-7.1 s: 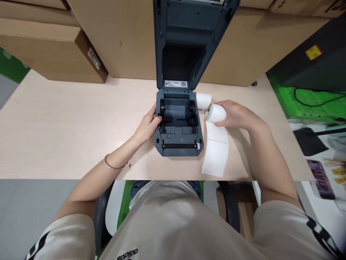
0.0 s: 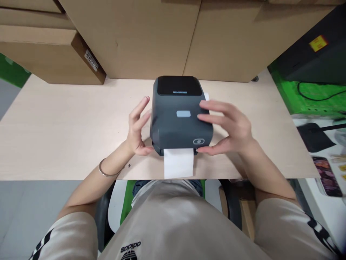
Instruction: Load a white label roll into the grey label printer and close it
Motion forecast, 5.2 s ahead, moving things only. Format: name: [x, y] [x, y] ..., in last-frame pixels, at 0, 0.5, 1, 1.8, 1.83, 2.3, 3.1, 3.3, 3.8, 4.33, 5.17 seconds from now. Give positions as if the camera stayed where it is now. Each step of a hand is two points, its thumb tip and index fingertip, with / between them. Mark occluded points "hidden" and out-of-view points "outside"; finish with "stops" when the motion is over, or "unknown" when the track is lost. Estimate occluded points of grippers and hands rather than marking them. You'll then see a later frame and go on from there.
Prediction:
grey label printer with hinged lid: [181, 114] [178, 101] [174, 82] stops
large white label roll: hidden [175, 110] [175, 110] [178, 103] [182, 101] [224, 93] hidden hidden hidden [216, 93] [216, 93]
small white paper roll: [207, 97] [207, 97] [207, 97] [207, 97] [207, 97] [207, 97] [198, 98] [198, 96] [188, 93] [169, 112] [174, 112]

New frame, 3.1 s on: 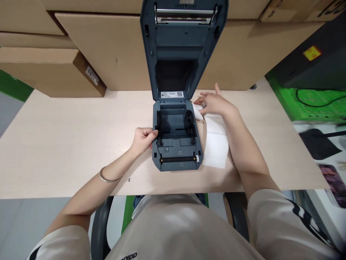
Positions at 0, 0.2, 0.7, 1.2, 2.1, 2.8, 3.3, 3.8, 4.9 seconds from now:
grey label printer with hinged lid: [175, 101] [175, 101] [175, 101] [175, 101] [175, 101] [175, 101] [175, 101] [175, 102] [178, 130]
small white paper roll: [198, 111] [198, 109] [187, 111] [169, 128] [174, 126] stops
left hand: [157, 131]/[144, 142] [157, 131]/[144, 142] [157, 132]/[144, 142] [158, 132]/[146, 143] [158, 131]/[144, 141] [164, 130]/[151, 135] [172, 191]/[177, 168] [176, 176]/[174, 176] [178, 186]/[181, 177]
right hand: [197, 112]/[194, 108] [199, 106]/[198, 104] [189, 115]/[188, 110] [187, 130]/[177, 130] [192, 161]/[189, 166] [192, 170]/[186, 169] unknown

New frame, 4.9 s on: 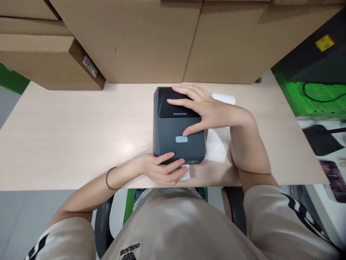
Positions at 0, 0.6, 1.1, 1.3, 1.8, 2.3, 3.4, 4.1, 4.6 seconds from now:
grey label printer with hinged lid: [180, 124] [181, 122] [179, 97] [179, 88] [176, 95] stops
small white paper roll: [175, 121] [175, 121] [175, 121] [175, 121] [175, 121] [175, 121] [200, 95] [206, 101] [201, 106]
left hand: [178, 180]/[181, 171] [177, 175]/[178, 173] [177, 179]/[177, 173] [178, 180]/[176, 172] [177, 177]/[177, 172] [154, 129]/[160, 119] [158, 132]/[160, 132] stops
right hand: [183, 136]/[165, 102] [189, 161]/[166, 125] unknown

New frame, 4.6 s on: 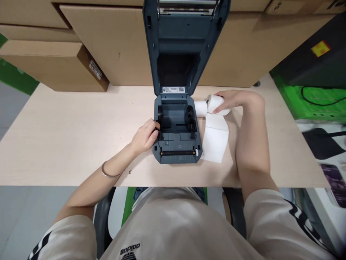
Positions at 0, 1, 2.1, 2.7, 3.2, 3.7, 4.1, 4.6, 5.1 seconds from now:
grey label printer with hinged lid: [176, 96] [176, 96] [176, 96] [176, 96] [176, 96] [176, 96] [176, 96] [177, 92] [183, 120]
large white label roll: [218, 105] [178, 115] stops
left hand: [157, 131]/[160, 132] [158, 132]/[160, 132] [158, 132]/[161, 132] [159, 132]/[161, 132] [159, 132]/[161, 132] [155, 136]/[161, 126] [165, 166]/[176, 155] [163, 170]/[162, 163] unknown
right hand: [213, 112]/[213, 103] [179, 126]/[172, 107] [175, 126]/[172, 110] [171, 166]/[171, 143] [161, 169]/[169, 140] [176, 173]/[179, 153] [218, 63]/[217, 52] [219, 58]/[197, 49] [190, 115]/[181, 91]

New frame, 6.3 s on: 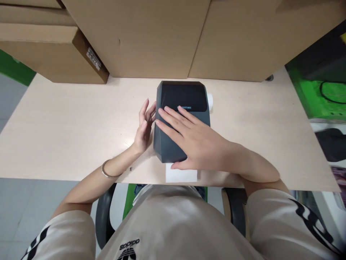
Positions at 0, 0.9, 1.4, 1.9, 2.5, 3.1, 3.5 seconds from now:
grey label printer with hinged lid: [182, 121] [182, 120] [181, 106] [180, 90] [177, 91] stops
large white label roll: [179, 112] [179, 112] [179, 112] [179, 112] [179, 112] [179, 111] [220, 79]
left hand: [144, 124]/[149, 102] [140, 116]/[154, 103] [161, 132]/[155, 104] [157, 123]/[152, 100] [163, 125]/[152, 99] [161, 123]/[153, 107] [161, 123]/[154, 108]

